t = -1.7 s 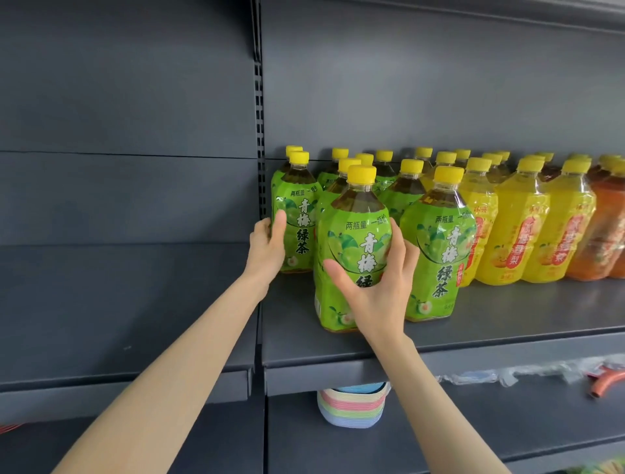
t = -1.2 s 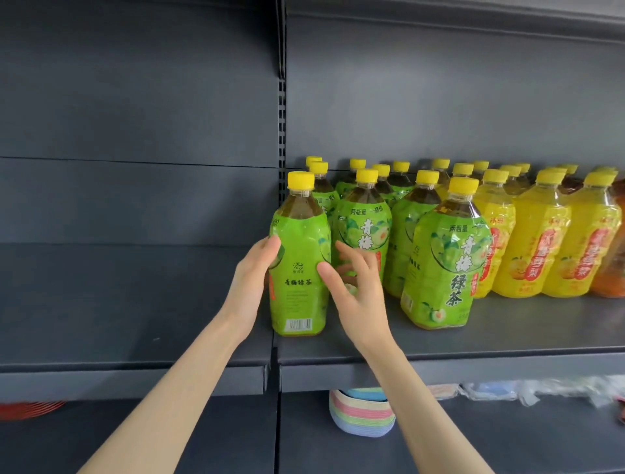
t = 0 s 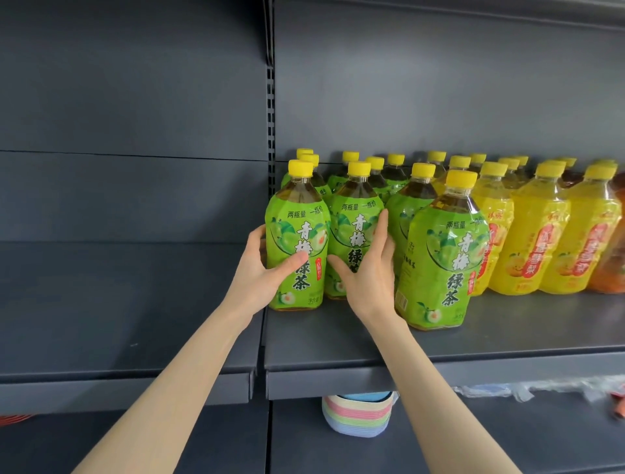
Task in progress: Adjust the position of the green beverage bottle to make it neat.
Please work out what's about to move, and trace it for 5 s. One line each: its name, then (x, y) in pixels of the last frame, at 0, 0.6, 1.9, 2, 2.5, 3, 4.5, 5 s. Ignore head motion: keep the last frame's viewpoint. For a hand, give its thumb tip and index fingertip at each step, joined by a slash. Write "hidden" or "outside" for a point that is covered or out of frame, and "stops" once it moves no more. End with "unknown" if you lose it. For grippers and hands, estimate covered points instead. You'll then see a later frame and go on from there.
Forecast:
green plum tea bottle: (297, 241) (304, 239) (307, 236) (308, 236) (307, 236) (301, 226) stops
green plum tea bottle: (355, 235) (370, 240) (373, 238) (373, 238) (372, 247) (383, 262) (317, 262) (317, 262)
green plum tea bottle: (442, 256) (442, 256) (442, 256) (442, 256) (442, 256) (442, 256) (401, 255) (442, 263)
left hand: (307, 255)/(278, 221) (318, 247)/(283, 220) (318, 241)/(291, 224) (317, 241)/(290, 223) (319, 243)/(275, 223) (383, 259)/(351, 234) (381, 276)/(356, 258) (409, 257)/(409, 240)
right hand: (328, 253)/(385, 209) (343, 259)/(400, 225) (348, 258)/(403, 225) (347, 258)/(402, 225) (344, 267)/(403, 230) (415, 284)/(441, 250) (403, 273)/(417, 247) (457, 269)/(442, 243)

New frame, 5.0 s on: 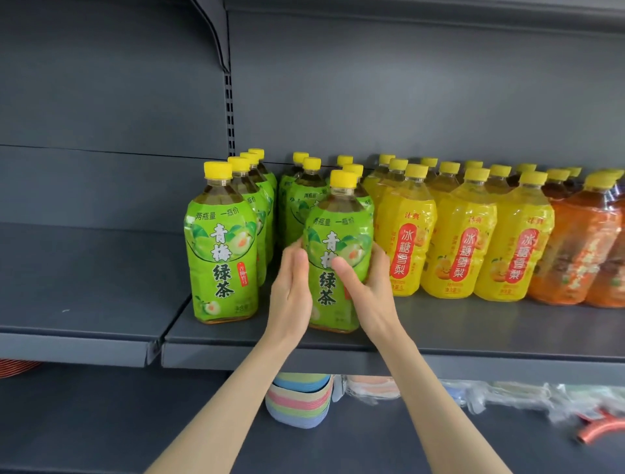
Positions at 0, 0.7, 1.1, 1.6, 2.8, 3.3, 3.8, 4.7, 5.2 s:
green plum tea bottle: (338, 256) (396, 262) (396, 261) (396, 261) (396, 261) (399, 260) (398, 260) (359, 252) (351, 238)
green plum tea bottle: (363, 203) (363, 203) (363, 203) (363, 203) (363, 203) (348, 228) (346, 220) (335, 192) (335, 192)
left hand: (301, 248)/(313, 234) (350, 231)/(316, 205) (318, 214)/(310, 197) (313, 204)/(285, 187) (324, 219)/(310, 210) (350, 238)/(333, 190) (343, 241)/(343, 194) (352, 226)/(343, 200) (344, 231)/(324, 196)
right hand: (332, 260)/(350, 239) (392, 259)/(403, 242) (392, 259)/(403, 242) (393, 261)/(404, 241) (394, 260)/(403, 241) (397, 260)/(405, 243) (396, 259)/(404, 241) (356, 258)/(373, 235) (349, 273)/(372, 252)

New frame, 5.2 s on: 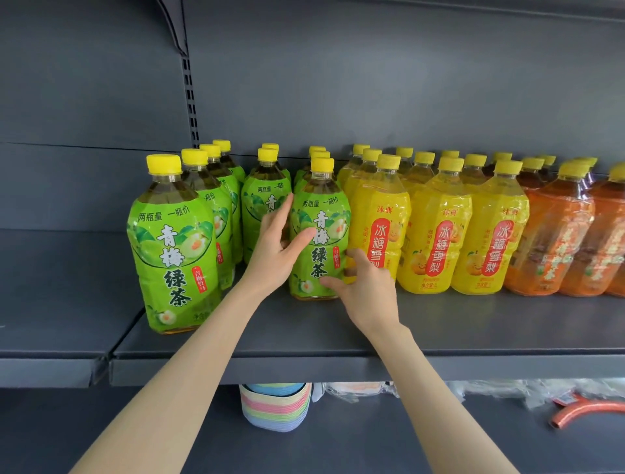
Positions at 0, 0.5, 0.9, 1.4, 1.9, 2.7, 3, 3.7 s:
green plum tea bottle: (216, 217) (216, 217) (216, 217) (216, 217) (216, 217) (197, 228) stops
green plum tea bottle: (175, 250) (175, 250) (175, 250) (175, 250) (178, 251) (259, 240) (259, 231) (261, 228)
left hand: (312, 228)/(291, 190) (312, 231)/(295, 202) (313, 228)/(292, 199) (234, 292)/(239, 287) (172, 291)/(148, 267) (222, 252)/(161, 211) (222, 252)/(174, 219) (225, 248)/(185, 214)
right hand: (320, 271)/(345, 248) (323, 264)/(353, 220) (322, 263)/(353, 216) (291, 271)/(294, 266) (190, 282)/(218, 250) (255, 285)/(290, 218) (251, 277)/(285, 217) (261, 279)/(284, 214)

